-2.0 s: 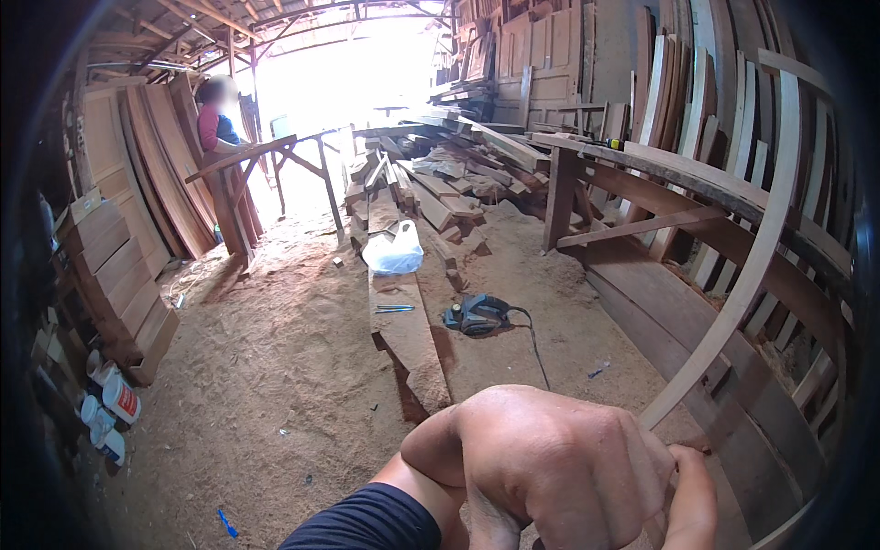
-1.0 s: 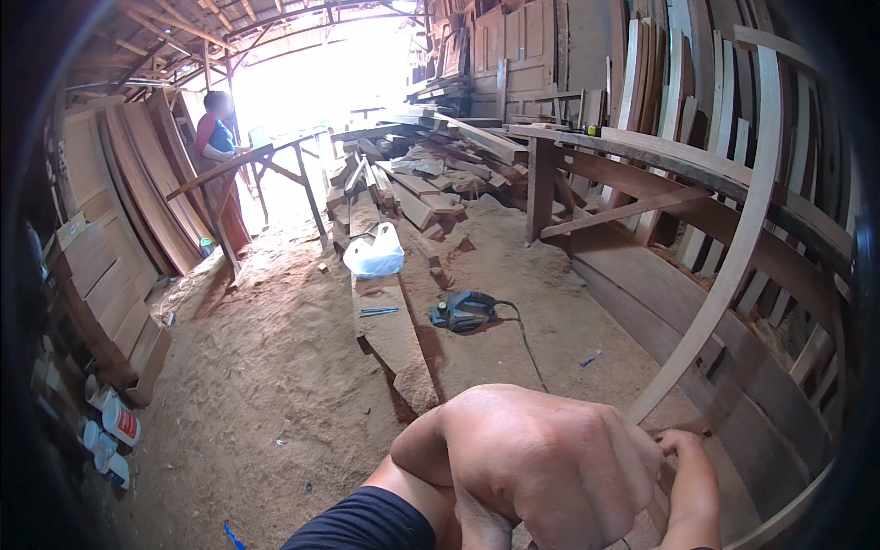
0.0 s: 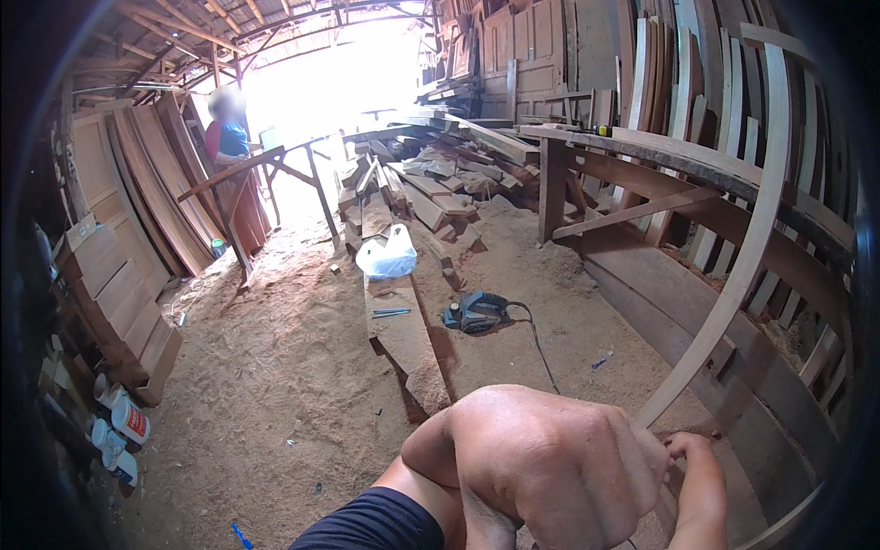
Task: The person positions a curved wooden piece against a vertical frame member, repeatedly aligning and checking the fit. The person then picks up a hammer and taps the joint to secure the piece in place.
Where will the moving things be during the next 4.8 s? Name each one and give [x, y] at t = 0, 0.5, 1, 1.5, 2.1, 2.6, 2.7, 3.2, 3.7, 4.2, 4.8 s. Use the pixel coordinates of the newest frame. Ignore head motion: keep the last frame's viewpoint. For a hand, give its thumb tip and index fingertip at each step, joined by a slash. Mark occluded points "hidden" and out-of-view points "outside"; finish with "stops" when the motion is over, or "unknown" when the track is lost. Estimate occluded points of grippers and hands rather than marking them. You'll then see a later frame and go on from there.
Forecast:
left hand: outside/[534, 513] outside outside/[539, 519] outside outside outside outside [549, 466]/[552, 460] [617, 518]/[605, 515] [666, 521]/[658, 512] [535, 539]/[507, 539]
right hand: [653, 461]/[664, 447] [638, 469]/[655, 443] [653, 463]/[663, 446] [650, 468]/[662, 451] [643, 464]/[651, 451] [647, 466]/[655, 456] [647, 467]/[655, 458] [647, 499]/[655, 493] outside unknown

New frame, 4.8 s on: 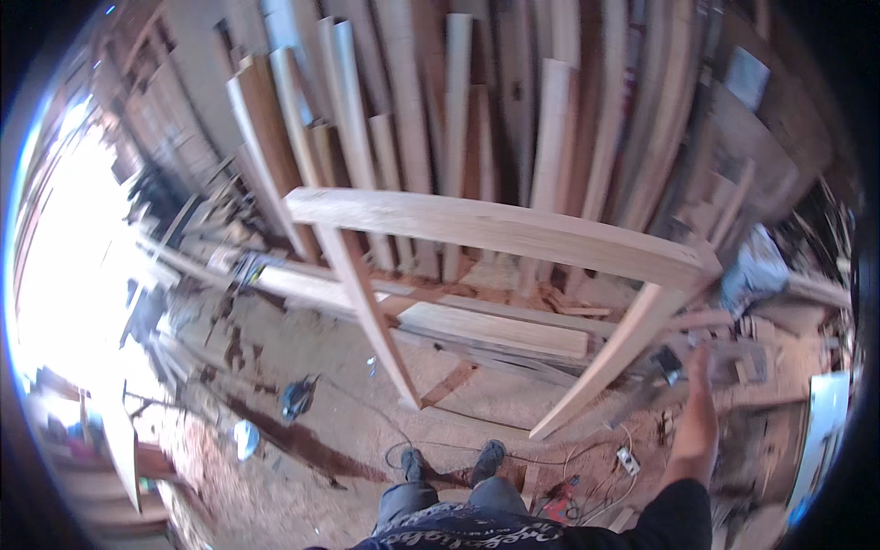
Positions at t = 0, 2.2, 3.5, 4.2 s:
hatchet-style hammer with wooden handle: [667, 366] [444, 414] [289, 137] [374, 333]
metal nail: hidden [315, 160] [334, 168] [328, 176]
left hand: [391, 516]/[388, 518] [307, 166]/[315, 166] [322, 177]/[323, 180] [314, 239]/[332, 201]
right hand: [686, 345]/[692, 339] [414, 457]/[445, 439] [289, 142]/[313, 125] [377, 371]/[393, 349]

